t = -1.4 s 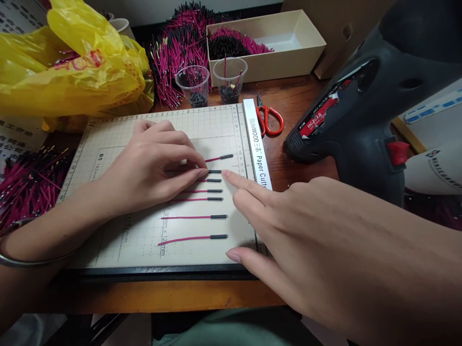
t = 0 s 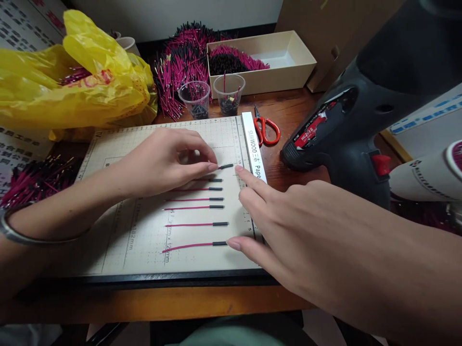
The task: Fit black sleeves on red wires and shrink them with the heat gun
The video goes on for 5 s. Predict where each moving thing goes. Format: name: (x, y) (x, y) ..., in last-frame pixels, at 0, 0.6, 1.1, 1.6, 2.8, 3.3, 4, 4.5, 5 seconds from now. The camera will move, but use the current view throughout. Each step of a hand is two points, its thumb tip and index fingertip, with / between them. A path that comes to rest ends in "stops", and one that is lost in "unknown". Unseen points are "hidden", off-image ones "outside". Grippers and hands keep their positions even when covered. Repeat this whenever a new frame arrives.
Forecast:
red wire with black sleeve: (217, 168) (211, 170) (212, 169) (212, 169) (205, 170) stops
left hand: (217, 165)/(214, 171) (211, 166)/(207, 173) (211, 166)/(209, 171) (211, 166)/(209, 172) (208, 170)/(203, 175) (208, 177)/(204, 183) (209, 176)/(204, 182) (209, 175)/(204, 182) (207, 174)/(201, 180)
right hand: (235, 232)/(249, 208) (232, 229)/(239, 198) (231, 233)/(230, 190) (230, 232)/(229, 189) (235, 237)/(233, 201) (225, 244)/(228, 207) (235, 241)/(232, 213) (234, 246)/(232, 209) (238, 274)/(246, 224)

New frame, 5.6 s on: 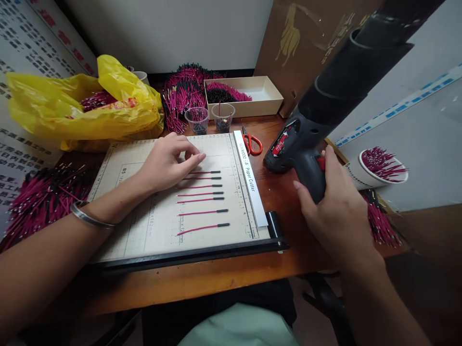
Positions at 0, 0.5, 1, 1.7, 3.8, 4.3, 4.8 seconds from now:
black heat gun: (325, 108) (322, 107) (320, 113) (320, 113) (315, 122) (312, 116) (322, 107)
red wire with black sleeve: (201, 200) (201, 200) (211, 199) (213, 199) (200, 199) stops
left hand: (205, 155)/(196, 164) (205, 157)/(196, 165) (214, 195)/(210, 199) (216, 196)/(210, 201) outside/(9, 265) outside/(6, 260) (42, 222)/(51, 243)
right hand: (297, 181)/(318, 146) (303, 181)/(326, 144) (220, 232)/(226, 198) (219, 234)/(225, 202) (295, 184)/(319, 146) (297, 186)/(316, 147) (303, 176)/(327, 145)

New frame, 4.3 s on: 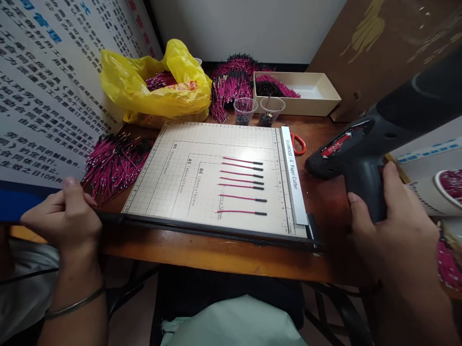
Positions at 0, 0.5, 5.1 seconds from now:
black heat gun: (393, 120) (413, 110) hidden
left hand: (78, 187)/(88, 199) (122, 175)/(123, 193) (211, 191)/(184, 209)
right hand: (347, 195)/(386, 155) (366, 183)/(402, 155) unknown

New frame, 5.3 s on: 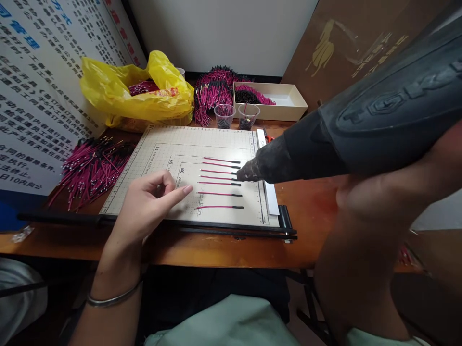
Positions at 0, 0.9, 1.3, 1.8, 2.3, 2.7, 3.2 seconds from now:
black heat gun: (379, 120) (374, 123) (376, 108) stops
right hand: outside/(445, 28) outside/(416, 36) outside/(437, 26) (452, 118)/(426, 40) (437, 96)/(383, 63) (435, 94)/(389, 57) (346, 127)/(282, 112)

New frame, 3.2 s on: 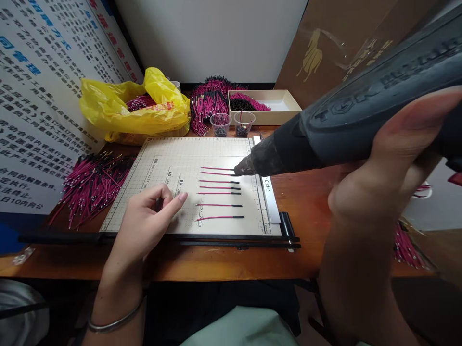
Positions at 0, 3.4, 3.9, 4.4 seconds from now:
left hand: (184, 195)/(161, 215) (213, 195)/(208, 169) (209, 178)/(204, 158) (218, 189)/(215, 168)

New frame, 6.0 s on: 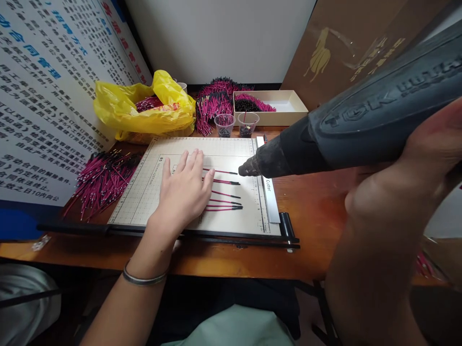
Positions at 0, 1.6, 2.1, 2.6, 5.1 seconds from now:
black heat gun: (372, 120) (374, 121) hidden hidden (392, 28)
red wire with black sleeve: (221, 202) (223, 198) (222, 202) (224, 194) (220, 191)
red wire with black sleeve: (221, 210) (223, 200) (222, 205) (224, 198) (220, 201)
left hand: (210, 169)/(201, 152) (217, 184)/(210, 164) (213, 170)/(204, 152) (214, 171)/(207, 153) unknown
right hand: outside/(406, 35) outside/(437, 42) unknown

